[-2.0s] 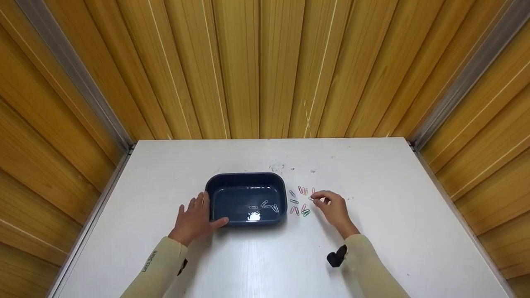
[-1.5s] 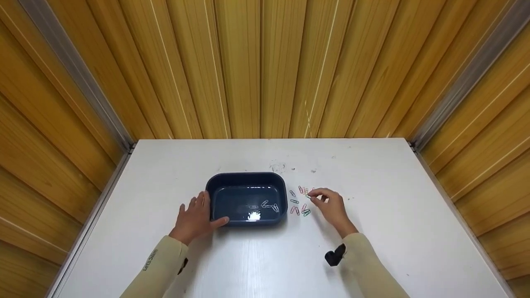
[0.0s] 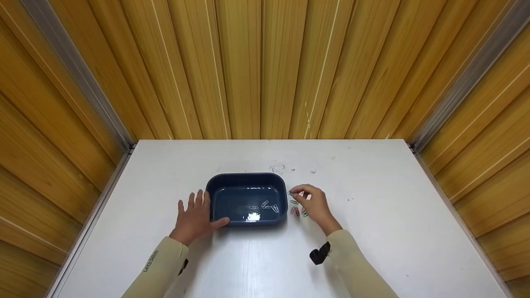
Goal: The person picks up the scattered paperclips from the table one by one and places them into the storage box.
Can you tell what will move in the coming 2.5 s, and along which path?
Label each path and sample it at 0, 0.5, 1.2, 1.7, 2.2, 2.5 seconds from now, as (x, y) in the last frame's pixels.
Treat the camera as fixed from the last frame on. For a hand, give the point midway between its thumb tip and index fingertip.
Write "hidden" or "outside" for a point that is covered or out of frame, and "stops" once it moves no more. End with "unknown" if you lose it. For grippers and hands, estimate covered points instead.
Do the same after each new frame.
green paperclip: (291, 194) (283, 194) (276, 195) hidden hidden hidden
right hand: (296, 196) (289, 197) (283, 198) (286, 195) (298, 195) (303, 196)

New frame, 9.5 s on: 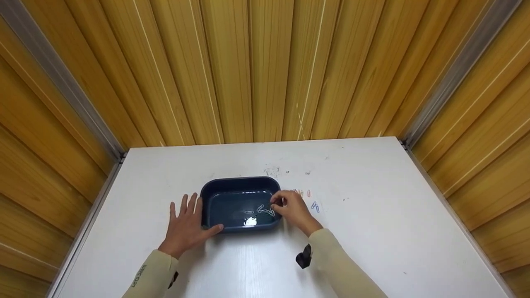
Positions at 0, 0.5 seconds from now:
right hand: (276, 207) (288, 199)

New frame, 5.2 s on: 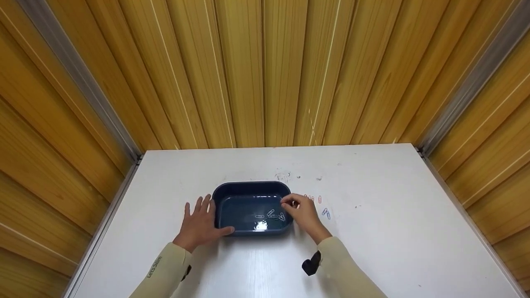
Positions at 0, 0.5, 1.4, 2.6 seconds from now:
right hand: (286, 206) (294, 204) (318, 209) (309, 220)

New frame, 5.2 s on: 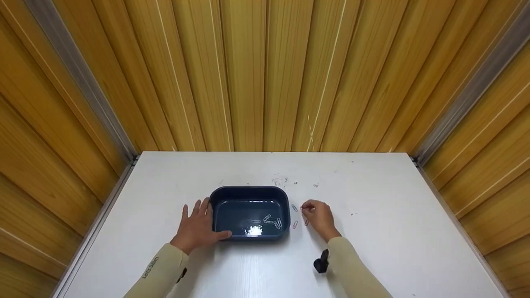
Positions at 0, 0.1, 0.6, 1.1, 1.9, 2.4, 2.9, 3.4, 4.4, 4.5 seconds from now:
red paperclip: (302, 208) (303, 208) (303, 207) (296, 207) (285, 205) (276, 210) hidden hidden hidden hidden
red paperclip: (303, 207) (303, 207) (303, 207) (296, 206) (285, 204) (276, 209) hidden hidden hidden hidden
right hand: (307, 213) (308, 212) (307, 211) (301, 211) (290, 209) (282, 212) (283, 211) (296, 205) (318, 203) (319, 203)

